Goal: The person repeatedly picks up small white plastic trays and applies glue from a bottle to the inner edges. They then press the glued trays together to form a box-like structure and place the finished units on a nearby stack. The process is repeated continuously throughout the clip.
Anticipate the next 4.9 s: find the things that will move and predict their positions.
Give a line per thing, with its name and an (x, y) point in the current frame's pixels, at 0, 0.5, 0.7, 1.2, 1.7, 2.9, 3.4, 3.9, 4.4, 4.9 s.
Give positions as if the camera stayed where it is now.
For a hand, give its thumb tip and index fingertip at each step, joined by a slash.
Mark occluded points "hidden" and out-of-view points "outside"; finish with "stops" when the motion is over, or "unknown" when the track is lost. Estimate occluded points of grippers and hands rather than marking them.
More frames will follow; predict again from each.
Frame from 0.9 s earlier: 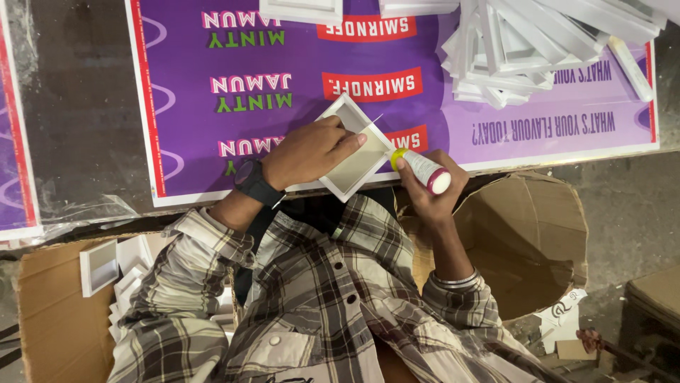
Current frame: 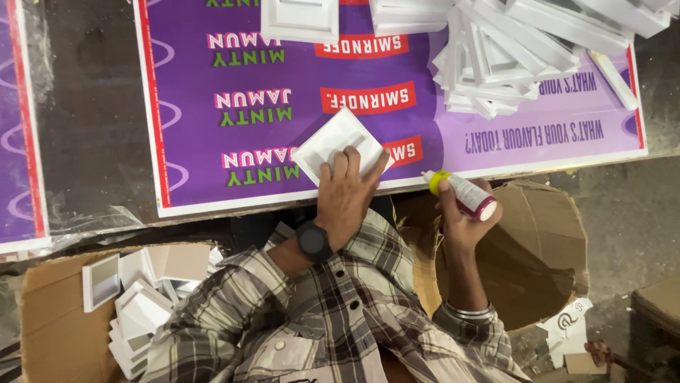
glue bottle with yellow cap: (464, 195) (444, 184) (440, 184) (448, 207) (398, 172) (388, 164) (382, 175) (397, 161) (428, 173) (414, 166)
white square tray box: (340, 151) (112, 96) (114, 102) stops
white square tray box: (300, 14) (300, 14) (300, 14) (310, 45) (328, 132) (319, 130) (315, 129) (315, 134) (333, 144) (337, 143)
left hand: (368, 179)/(385, 147) (172, 105)/(141, 64) (190, 90)/(131, 37) (342, 88)/(323, 63) (339, 163)/(333, 163) (336, 161)/(333, 161) (336, 160)/(335, 158) (336, 167)/(330, 166) (364, 156)/(359, 157) (365, 158)/(364, 156)
right hand: (444, 181)/(450, 182) (423, 173)/(431, 176) (419, 172)/(430, 174) (427, 194)/(438, 195) (376, 167)/(383, 163) (367, 160)/(372, 157) (362, 171)/(368, 170) (378, 156)/(387, 149) (409, 164)/(415, 164) (398, 157)/(402, 156)

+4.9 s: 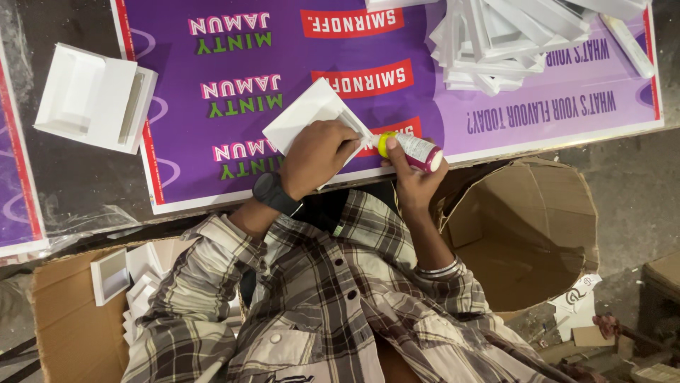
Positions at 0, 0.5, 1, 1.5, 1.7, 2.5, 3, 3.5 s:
glue bottle with yellow cap: (411, 150) (385, 175) (425, 177) (417, 167) (407, 163) (444, 170) (409, 171) (400, 174)
white square tray box: (318, 131) (318, 133) (317, 132) (316, 135) (316, 136) (316, 139) (331, 150) (328, 149)
left hand: (359, 143)/(358, 141) (359, 141)/(357, 141) (336, 160)/(333, 148) (358, 150)/(353, 153) (355, 149)/(353, 155) (320, 191)/(336, 145) (355, 144)/(338, 147) (354, 143)/(338, 149)
right hand: (394, 141)/(398, 140) (366, 167)/(369, 164) (406, 170)/(413, 163) (395, 158)/(400, 156) (386, 152)/(391, 148) (426, 159)/(432, 157) (386, 160)/(397, 167) (376, 163)/(394, 174)

